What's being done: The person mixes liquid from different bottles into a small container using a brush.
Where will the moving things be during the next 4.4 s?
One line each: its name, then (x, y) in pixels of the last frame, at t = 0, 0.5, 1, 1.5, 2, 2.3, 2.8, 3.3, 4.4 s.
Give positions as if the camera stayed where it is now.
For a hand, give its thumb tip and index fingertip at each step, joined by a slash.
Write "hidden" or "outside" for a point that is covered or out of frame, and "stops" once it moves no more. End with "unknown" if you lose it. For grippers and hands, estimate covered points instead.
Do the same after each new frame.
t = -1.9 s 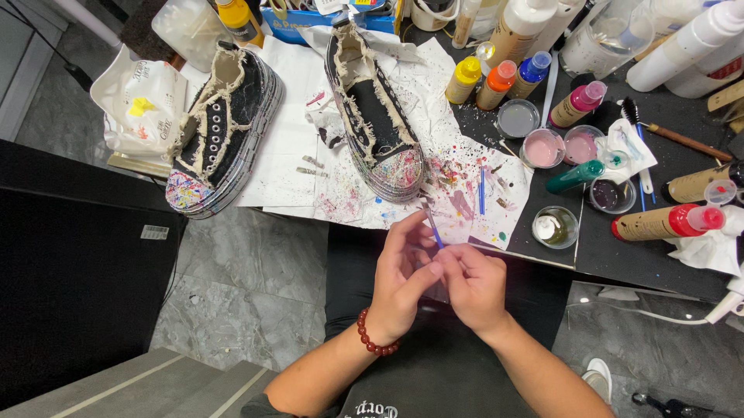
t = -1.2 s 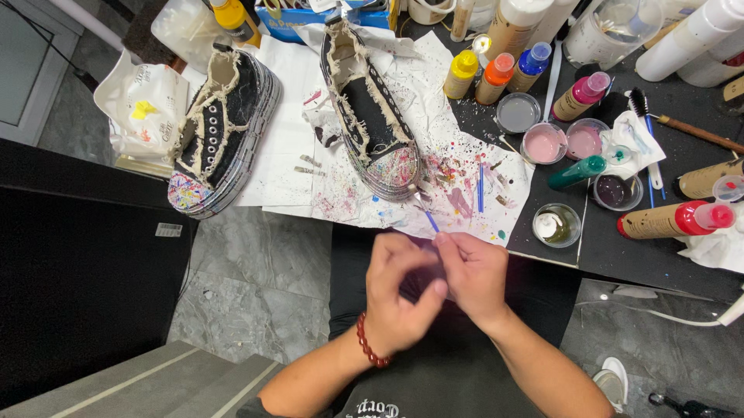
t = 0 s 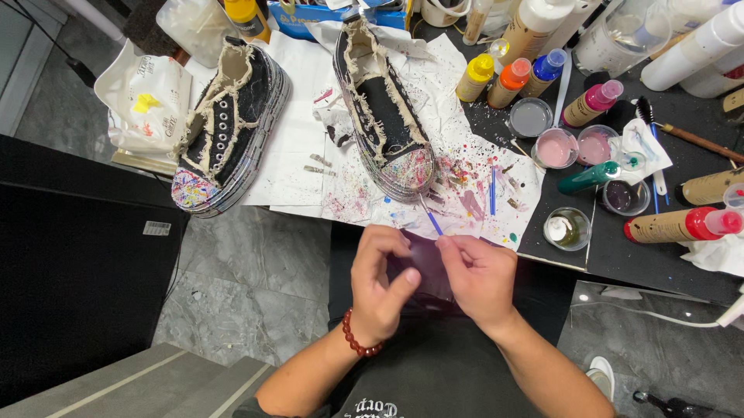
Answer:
blue-handled paintbrush: (438, 230) (635, 263) (619, 254) (618, 256) (615, 256) (611, 256) (610, 259) (556, 268) (426, 245)
left hand: (417, 275)/(408, 252) (436, 262)/(434, 262) (449, 267)/(444, 282) (453, 269)/(448, 282) (451, 271)/(445, 284) (450, 271)/(446, 284) (451, 271)/(446, 285) (484, 288)/(481, 248) (421, 264)/(406, 223)
right hand: (443, 240)/(442, 240) (640, 272)/(643, 261) (624, 265)/(633, 259) (623, 265)/(631, 262) (621, 263)/(644, 275) (616, 264)/(641, 277) (615, 267)/(640, 281) (562, 270)/(556, 271) (429, 256)/(429, 259)

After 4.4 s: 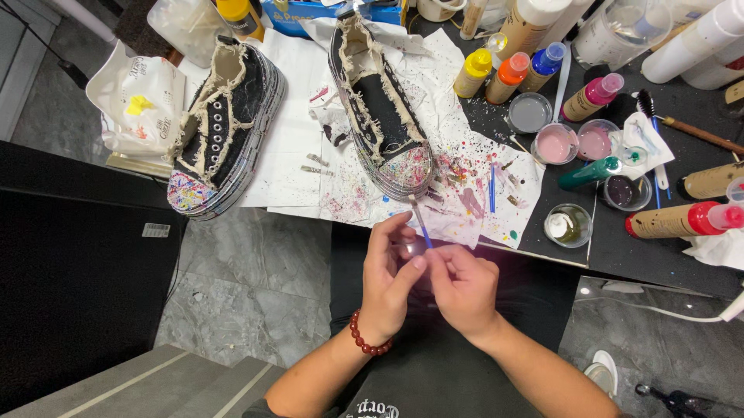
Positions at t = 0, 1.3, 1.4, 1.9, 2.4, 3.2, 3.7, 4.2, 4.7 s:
blue-handled paintbrush: (428, 242) (404, 256) (404, 257) (401, 252) (405, 245) (433, 263) (460, 253) (640, 261) (640, 254)
left hand: (423, 262)/(407, 220) (397, 267)/(385, 252) (390, 248)/(379, 226) (402, 239)/(397, 216) (409, 237)/(398, 216) (393, 249)/(400, 240) (335, 220)/(343, 232) (427, 258)/(420, 256) (442, 272)/(433, 271)
right hand: (431, 253)/(432, 256) (403, 250)/(396, 261) (401, 259)/(394, 267) (400, 262)/(402, 265) (408, 251)/(407, 257) (436, 268)/(425, 280) (460, 258)/(450, 264) (643, 272)/(647, 258) (662, 281)/(652, 253)

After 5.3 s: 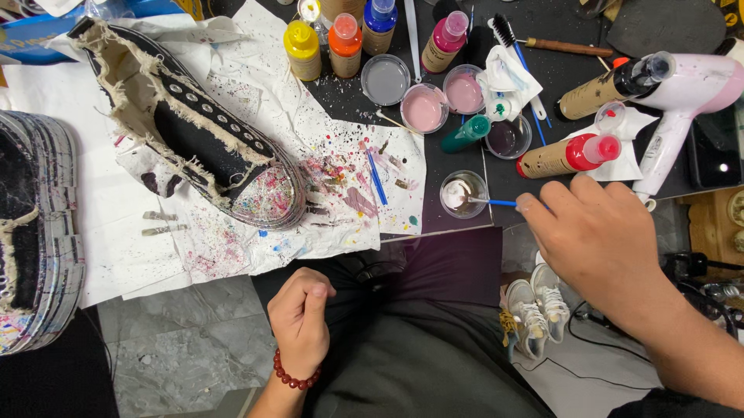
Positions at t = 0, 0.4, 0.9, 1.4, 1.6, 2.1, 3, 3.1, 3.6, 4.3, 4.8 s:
blue-handled paintbrush: (514, 204) (498, 230) (361, 252) (337, 243) (345, 252) (328, 270) (320, 261) (320, 254) (316, 261) (267, 290) (229, 301)
left hand: (324, 283)/(327, 294) (364, 286)/(359, 280) (369, 304)/(326, 243) (368, 320)/(348, 291) (348, 301)/(323, 270) (333, 303)/(293, 256) (313, 293)/(283, 246) (314, 300)/(287, 258) (310, 279)/(303, 251) (251, 288)/(260, 285) (207, 294)/(224, 291)
right hand: (540, 221)/(531, 206) (508, 235)/(500, 235) (361, 261)/(363, 251) (341, 255)/(343, 253) (349, 261)/(351, 257) (330, 272)/(335, 269) (323, 267)/(322, 266) (324, 257)/(324, 259) (328, 266)/(325, 255) (338, 269)/(338, 253) (321, 284)/(328, 264)

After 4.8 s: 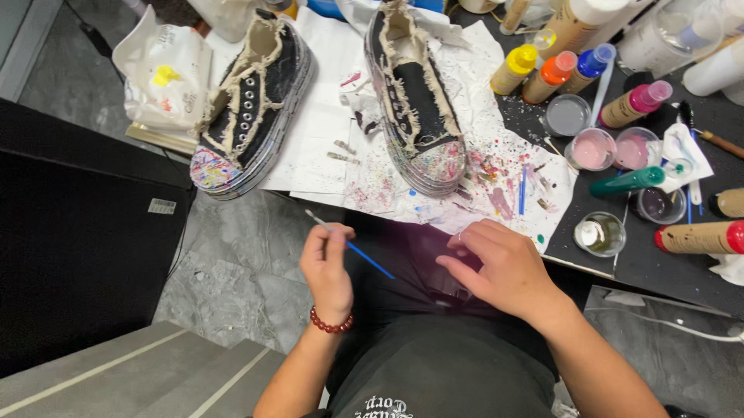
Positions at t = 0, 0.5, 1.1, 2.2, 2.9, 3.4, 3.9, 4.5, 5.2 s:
blue-handled paintbrush: (350, 245) (345, 215) (439, 210) hidden (476, 270) (468, 321) (445, 345) (473, 340) (504, 312)
white paper tissue: (136, 42) (136, 42) (115, 32) (506, 281) (415, 338) (453, 290) (447, 298) (460, 290) (474, 281)
left hand: (338, 231)/(349, 236) (345, 203)/(354, 204) (102, 29)/(85, 27) (484, 331)/(478, 294) (495, 282)/(450, 291) (439, 244)/(460, 256) (474, 267)/(468, 257) (478, 287)/(453, 291) (491, 259)/(472, 275)
right hand: (443, 261)/(457, 248) (398, 256)/(397, 221) (444, 230)/(451, 197) (491, 313)/(476, 291) (493, 305)/(482, 289) (474, 320)/(465, 321) (460, 343)/(446, 343) (481, 341)/(473, 344) (506, 324)/(494, 325)

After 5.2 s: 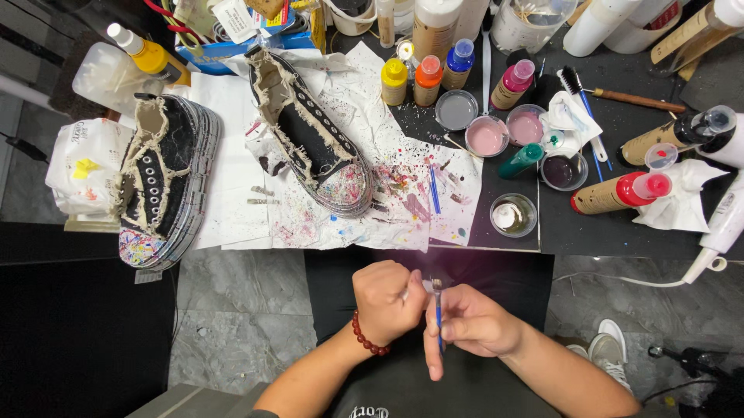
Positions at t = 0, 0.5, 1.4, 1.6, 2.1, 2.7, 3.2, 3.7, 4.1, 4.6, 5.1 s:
blue-handled paintbrush: (439, 319) (488, 261) (517, 264) (503, 261) (433, 150) (443, 175) (461, 183) (496, 221) (497, 229) (500, 230) (482, 278)
white paper tissue: (406, 295) (326, 282) (410, 149) (413, 144) (404, 144) (429, 154) (429, 158) (437, 156) (425, 158) (403, 152) (432, 159)
left hand: (419, 270)/(406, 289) (305, 277)/(313, 269) (395, 93)/(379, 74) (393, 104)/(386, 95) (378, 109)/(388, 100) (393, 120)/(396, 119) (386, 143)/(386, 128) (436, 170)/(417, 131) (421, 156)/(400, 121) (454, 178)/(415, 135) (454, 278)/(431, 219)
right hand: (442, 331)/(432, 335) (493, 274)/(480, 266) (521, 277)/(511, 268) (509, 269)/(498, 260) (437, 159)/(432, 153) (449, 187)/(452, 178) (465, 200)/(462, 190) (499, 240)/(491, 229) (499, 251)/(492, 238) (501, 253)/(494, 239) (484, 285)/(476, 276)

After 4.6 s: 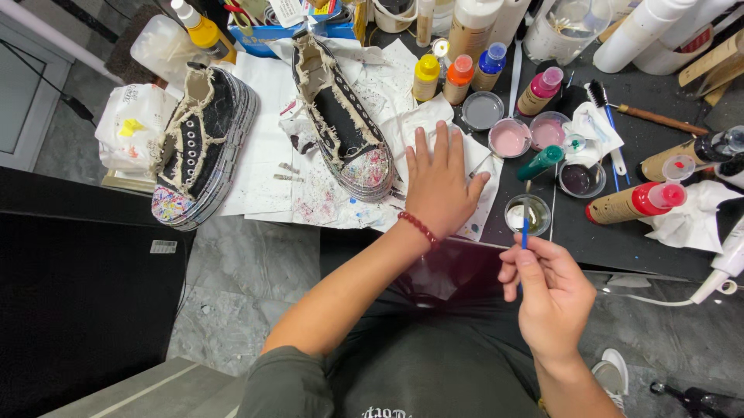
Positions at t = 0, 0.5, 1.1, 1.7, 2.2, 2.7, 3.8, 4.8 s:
blue-handled paintbrush: (525, 230) (501, 275) (648, 297) (646, 302) (609, 284) (606, 276) (597, 275) (593, 276)
white paper tissue: (439, 142) (467, 149) stops
left hand: (486, 176)/(453, 129) (472, 272)/(458, 210) (435, 310)/(436, 288) (445, 315)/(444, 301) (536, 269)/(542, 208) (534, 270)/(533, 205) (531, 272)/(529, 204) (530, 273)/(528, 209)
right hand: (524, 253)/(519, 238) (502, 282)/(495, 272) (630, 287)/(615, 281) (628, 291)/(627, 289) (588, 265)/(593, 265) (578, 259)/(584, 257) (575, 260)/(578, 261) (572, 262)/(576, 262)

